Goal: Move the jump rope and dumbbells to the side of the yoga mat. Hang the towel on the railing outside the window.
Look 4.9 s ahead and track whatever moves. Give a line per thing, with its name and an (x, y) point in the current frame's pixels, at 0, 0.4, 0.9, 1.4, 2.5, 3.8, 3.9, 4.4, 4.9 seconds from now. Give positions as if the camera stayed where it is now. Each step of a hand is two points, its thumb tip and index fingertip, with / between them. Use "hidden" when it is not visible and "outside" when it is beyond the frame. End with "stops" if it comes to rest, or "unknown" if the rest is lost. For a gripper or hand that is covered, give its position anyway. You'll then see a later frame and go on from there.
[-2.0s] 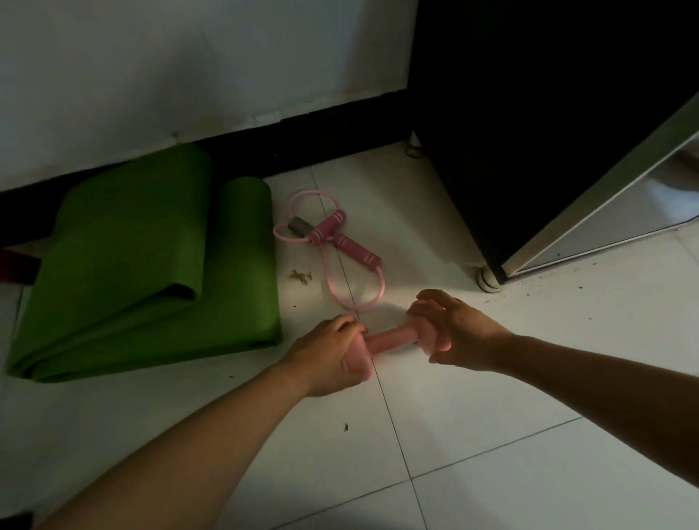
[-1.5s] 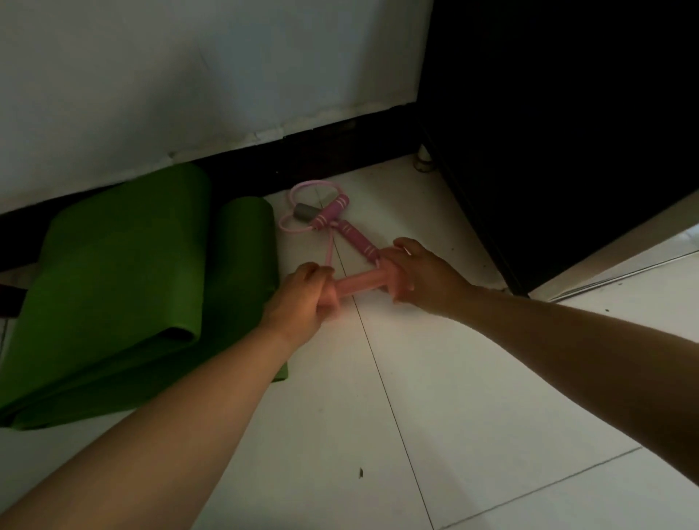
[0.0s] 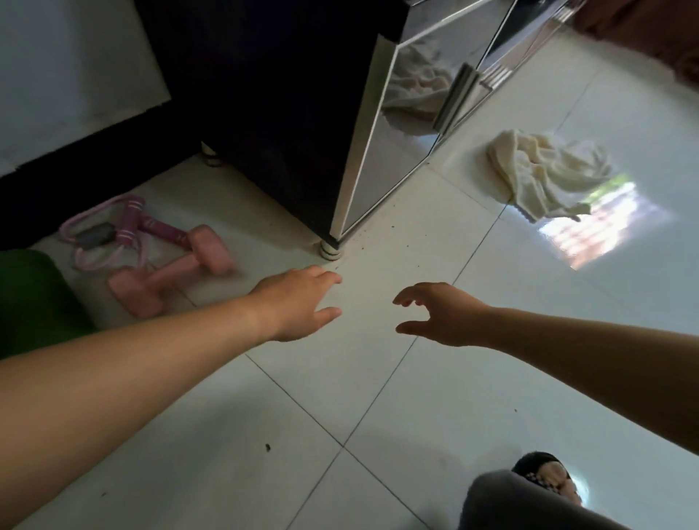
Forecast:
left hand: (344, 304)/(343, 271) (416, 263)/(410, 237) (554, 156)/(539, 139) (556, 174)/(548, 164) (544, 188)/(543, 175) unknown
right hand: (394, 328)/(393, 300) (438, 275)/(429, 251) (573, 201)/(562, 188) (578, 200)/(577, 196) (563, 204)/(564, 202) unknown

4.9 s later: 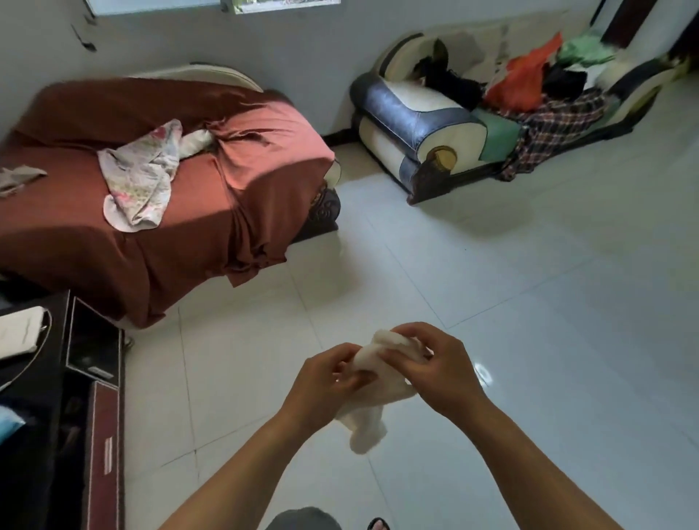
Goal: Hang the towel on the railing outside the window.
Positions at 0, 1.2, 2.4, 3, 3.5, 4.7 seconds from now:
cream towel: (374, 385) (326, 70) outside outside outside outside
left hand: (367, 372)/(375, 366) (331, 69)/(334, 70) outside outside outside outside
right hand: (379, 350)/(387, 340) (349, 51)/(349, 45) outside outside outside outside

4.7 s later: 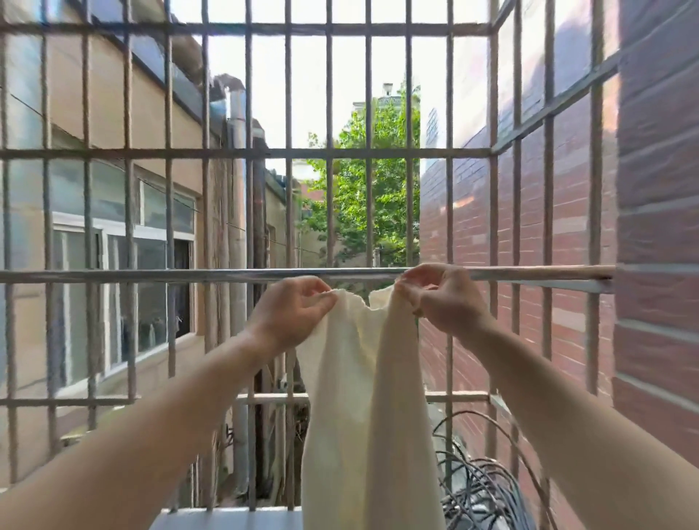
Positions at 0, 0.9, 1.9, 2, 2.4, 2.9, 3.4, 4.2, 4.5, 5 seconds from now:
cream towel: (367, 407) (373, 345) (367, 294) (367, 294) (371, 290) (354, 307) (357, 328) (368, 316) (359, 330) (353, 335)
left hand: (340, 295)/(336, 296) (378, 271)/(377, 273) (354, 243)/(345, 221) (349, 237)/(345, 215) (360, 255)/(353, 225) (351, 246)/(349, 222) (356, 277)/(356, 262) (329, 240)/(327, 238) (325, 262)/(326, 262) (333, 272)/(335, 259)
right hand: (396, 285)/(396, 279) (387, 281)/(393, 266) (369, 207)/(374, 194) (374, 209)/(378, 196) (374, 209)/(376, 200) (365, 260)/(367, 250) (366, 270)/(368, 256) (386, 238)/(389, 236) (362, 263)/(365, 257) (370, 258)/(370, 256)

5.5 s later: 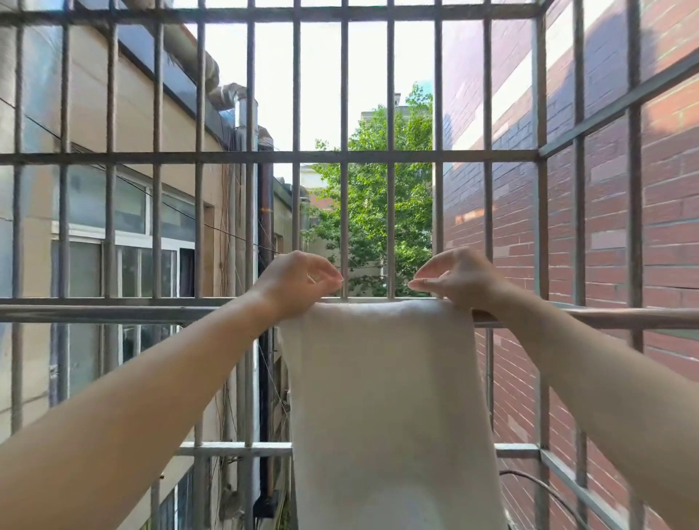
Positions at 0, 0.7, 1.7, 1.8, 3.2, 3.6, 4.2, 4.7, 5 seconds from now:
cream towel: (390, 410) (376, 422) (352, 409) (360, 394) (406, 392) (406, 408) (403, 412) (415, 420) (410, 430)
left hand: (340, 283)/(341, 280) (409, 309)/(406, 308) (324, 309)/(319, 304) (331, 289)/(326, 285) (357, 279)/(358, 275) (365, 285)/(362, 293) (332, 292)/(334, 286) (347, 288)/(348, 293) (361, 325)/(359, 302)
right hand: (408, 286)/(415, 280) (476, 303)/(476, 288) (408, 285)/(405, 280) (411, 260)/(409, 256) (455, 269)/(457, 268) (439, 308)/(439, 302) (459, 298)/(456, 288) (462, 296)/(463, 291) (433, 335)/(432, 308)

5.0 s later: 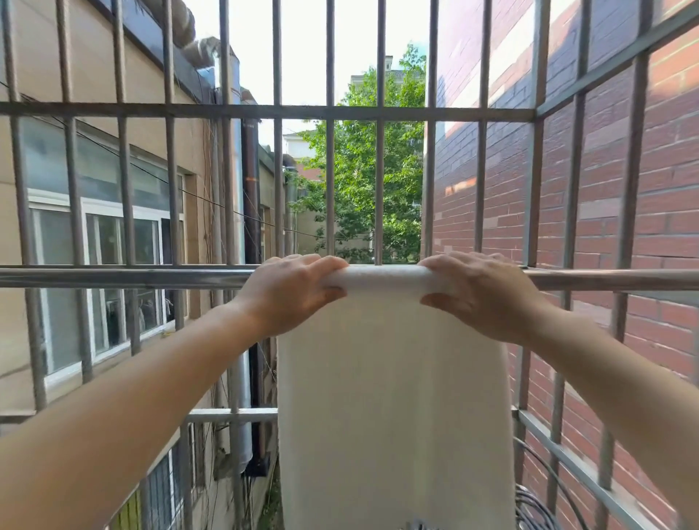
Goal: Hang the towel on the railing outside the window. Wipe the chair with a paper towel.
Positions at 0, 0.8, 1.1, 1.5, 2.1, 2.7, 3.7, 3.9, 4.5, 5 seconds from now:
left hand: (346, 287)/(344, 264) (330, 350)/(329, 307) (308, 527)/(308, 457) outside unknown
right hand: (421, 297)/(420, 270) (409, 351)/(408, 302) (386, 529)/(388, 457) outside unknown

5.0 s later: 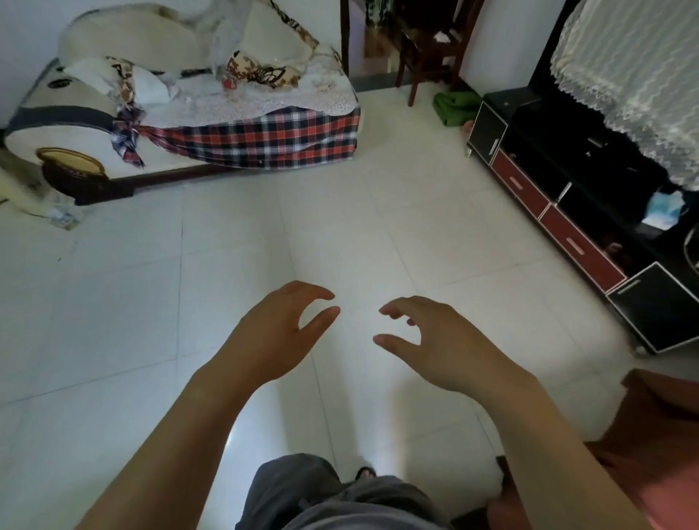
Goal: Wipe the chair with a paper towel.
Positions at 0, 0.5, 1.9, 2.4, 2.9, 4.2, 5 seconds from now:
left hand: (335, 310)/(335, 295) (289, 159)/(291, 160) (293, 10)/(295, 14) outside outside outside outside
right hand: (374, 335)/(376, 309) (315, 166)/(319, 159) (305, 7)/(308, 10) outside outside outside outside

